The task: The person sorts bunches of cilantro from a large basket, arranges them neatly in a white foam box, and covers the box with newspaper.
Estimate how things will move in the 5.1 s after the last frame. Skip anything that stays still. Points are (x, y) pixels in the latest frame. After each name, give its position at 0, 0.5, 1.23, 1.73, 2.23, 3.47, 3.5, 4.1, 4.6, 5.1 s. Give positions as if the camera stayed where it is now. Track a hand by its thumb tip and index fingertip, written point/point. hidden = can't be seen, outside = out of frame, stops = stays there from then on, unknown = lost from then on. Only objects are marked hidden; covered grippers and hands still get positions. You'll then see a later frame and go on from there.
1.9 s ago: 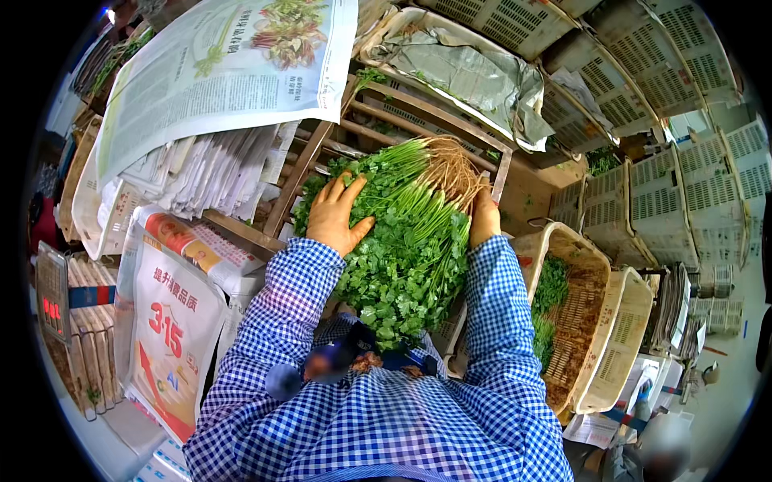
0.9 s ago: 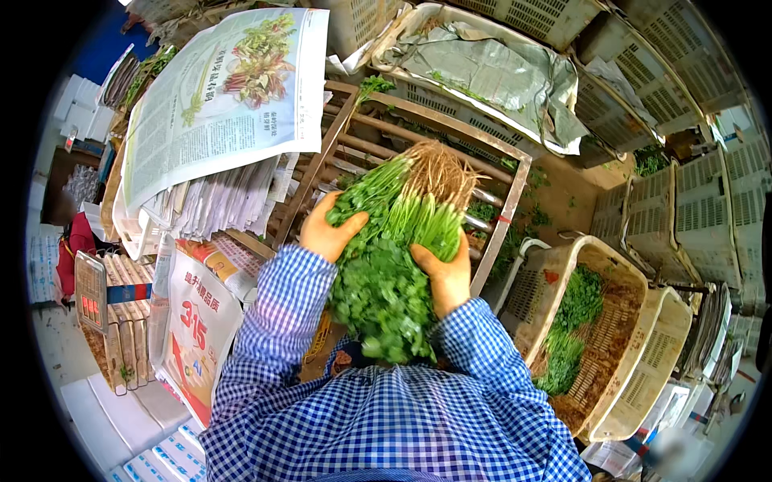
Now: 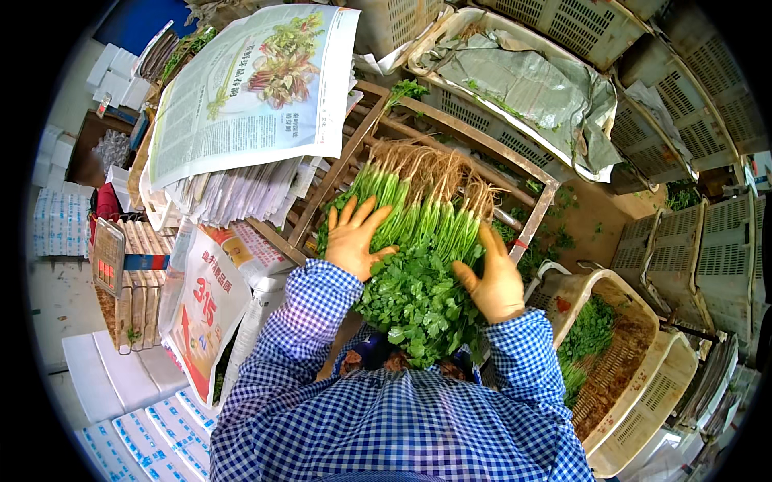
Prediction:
large cilantro bunch with roots: (416, 241) (402, 235) (392, 232) (402, 236) stops
left hand: (388, 250)/(386, 206) (377, 238)/(360, 198) (332, 216)/(338, 199) (360, 226)/(354, 210) (430, 283)/(440, 238) (457, 287)/(469, 249) (457, 288)/(470, 250) (450, 299)/(449, 254) (448, 299)/(459, 257) (443, 302)/(456, 261)
right hand: (458, 266)/(488, 223) (410, 236)/(415, 202) (419, 169)/(434, 175) (424, 151)/(434, 151) (461, 267)/(492, 242) (483, 267)/(509, 245) (492, 265)/(518, 243) (490, 259)/(506, 245) (482, 255)/(493, 244) (481, 238)/(500, 230)

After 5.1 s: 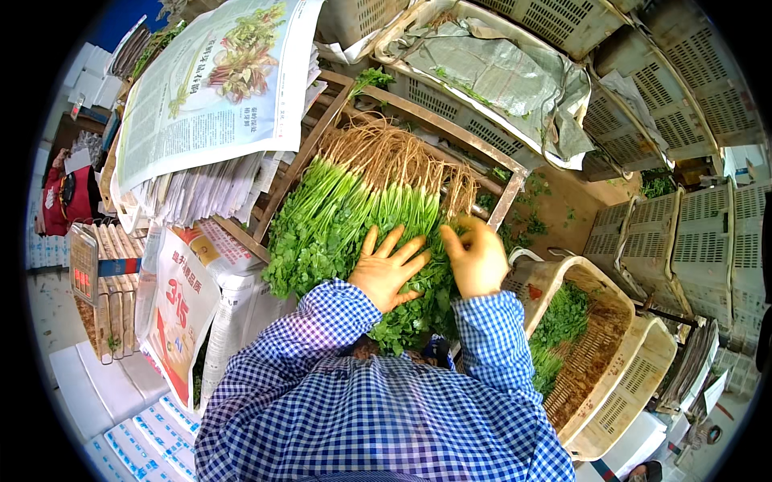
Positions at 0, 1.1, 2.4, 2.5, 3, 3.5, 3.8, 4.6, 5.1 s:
small cilantro sprig: hidden hidden (456, 304) (485, 292) hidden hidden hidden hidden hidden
left hand: (412, 294)/(425, 252) (444, 260)/(447, 253) (447, 253)/(463, 242) (446, 253)/(461, 242) (449, 252)/(465, 242) (448, 248)/(463, 239) (424, 217)/(437, 194) (354, 206)/(319, 172) (349, 219)/(310, 199)
right hand: (449, 228)/(468, 219) (541, 349)/(516, 353) (479, 301)/(479, 297) (548, 308)/(550, 299) (428, 294)/(437, 285) (502, 282)/(509, 263) (440, 273)/(474, 234) (416, 220)/(454, 195) (412, 230)/(457, 202)

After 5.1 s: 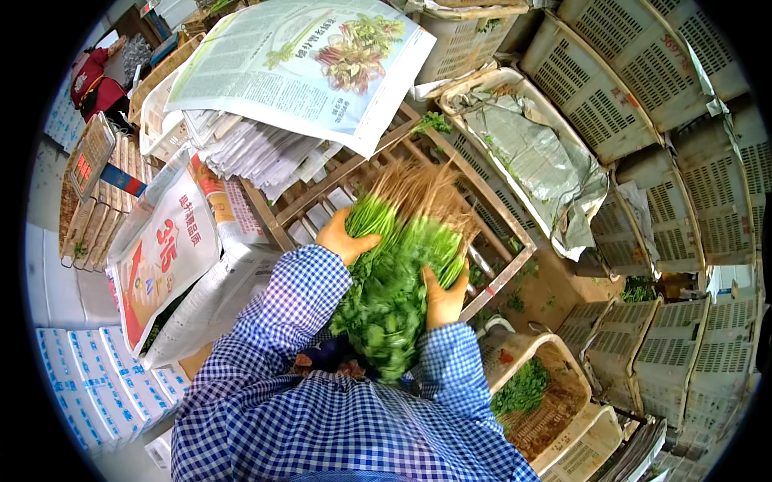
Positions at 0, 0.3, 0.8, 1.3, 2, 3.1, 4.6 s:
large cilantro bunch with roots: (401, 259) (395, 259) (394, 263) (410, 269) (123, 188) (199, 238) (180, 223)
left hand: (373, 240)/(340, 208) (377, 236)/(340, 214) (391, 248)/(364, 216) (371, 257)/(366, 222) (103, 224)/(102, 173) (189, 228)/(213, 206) (176, 249)/(178, 256)
right hand: (425, 269)/(467, 258) (436, 275)/(465, 259) (420, 264)/(462, 241) (459, 264)/(492, 254) (154, 187)/(168, 125) (189, 293)/(199, 278) (193, 203)/(199, 169)

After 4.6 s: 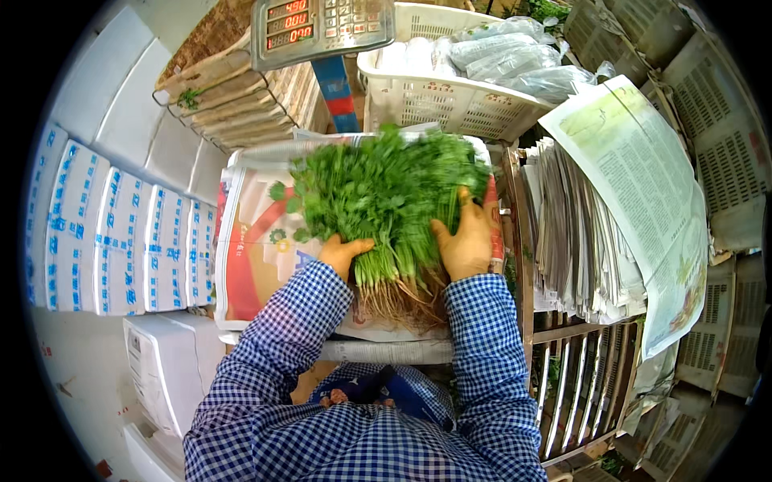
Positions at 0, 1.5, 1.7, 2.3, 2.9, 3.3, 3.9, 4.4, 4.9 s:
large cilantro bunch with roots: (392, 217) (403, 231) (418, 239) stops
left hand: (366, 242)/(350, 237) (404, 263)/(414, 213) (354, 240)/(354, 192) (443, 380)/(473, 358) (461, 448)/(477, 441) outside outside stops
right hand: (442, 224)/(474, 192) (535, 381)/(541, 374) (545, 386)/(535, 391) (520, 427)/(517, 426) (464, 479)/(474, 478) outside (517, 460)/(537, 460) (529, 456)/(538, 455) (525, 462)/(528, 464)

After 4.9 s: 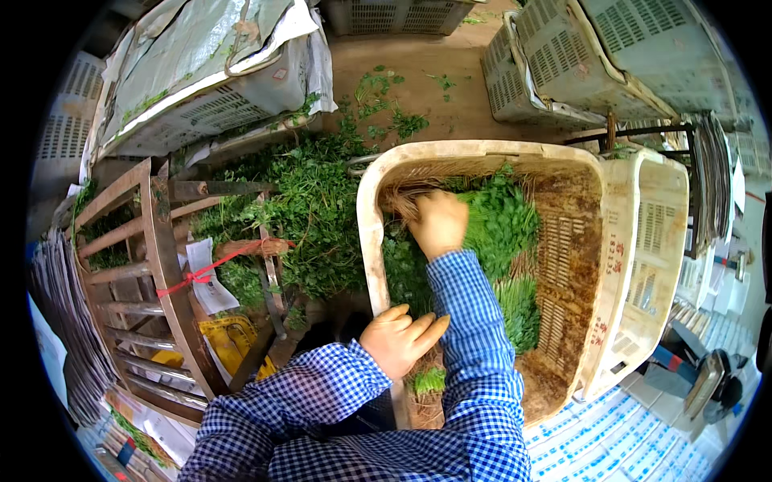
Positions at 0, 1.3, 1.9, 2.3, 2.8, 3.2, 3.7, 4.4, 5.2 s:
cilantro bunch with roots: (476, 219) (499, 451) (143, 377) (147, 364) (137, 387) (168, 347) (164, 356) (169, 358) (174, 354)
left hand: (422, 340)/(444, 317) (312, 432)/(274, 367) (146, 363)/(117, 334) (187, 363)/(137, 317) (144, 373)/(118, 301) (153, 320)/(127, 272) (153, 331)/(123, 288) (187, 322)/(174, 281) (188, 319)/(177, 286)
right hand: (416, 218)/(424, 209) outside/(642, 427) (169, 279)/(188, 241) (155, 307)/(145, 270) (198, 306)/(219, 278) (202, 296)/(217, 259) (208, 303)/(213, 279) (192, 314)/(201, 295) (209, 312)/(212, 285)

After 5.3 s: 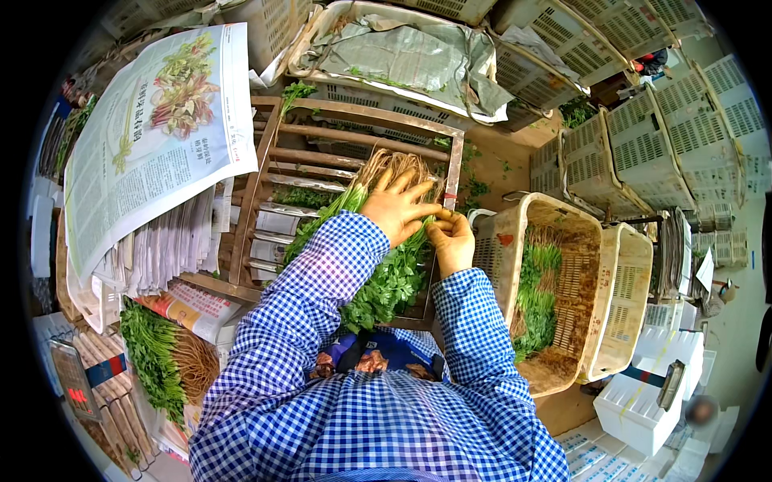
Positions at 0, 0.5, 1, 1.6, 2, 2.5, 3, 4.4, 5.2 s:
cilantro bunch with roots: (384, 245) (381, 244) (376, 245) (371, 247) (378, 244) (372, 240) (370, 239) (417, 164) (379, 235)
leafy cilantro sprig: hidden hidden (416, 242) (483, 344) hidden hidden hidden hidden hidden
left hand: (419, 224)/(436, 203) (412, 227)/(422, 199) (406, 227)/(418, 215) (400, 226)/(399, 222) (406, 214)/(416, 189) (372, 225)/(349, 187) (381, 229)/(352, 187) (293, 249)/(275, 233) (366, 223)/(330, 169)
right hand: (429, 226)/(437, 213) (422, 230)/(426, 216) (417, 236)/(420, 230) (529, 306)/(523, 299) (472, 218)/(469, 204) (401, 171)/(408, 172) (356, 183)/(352, 156) (475, 95)/(476, 94) (393, 159)/(410, 141)

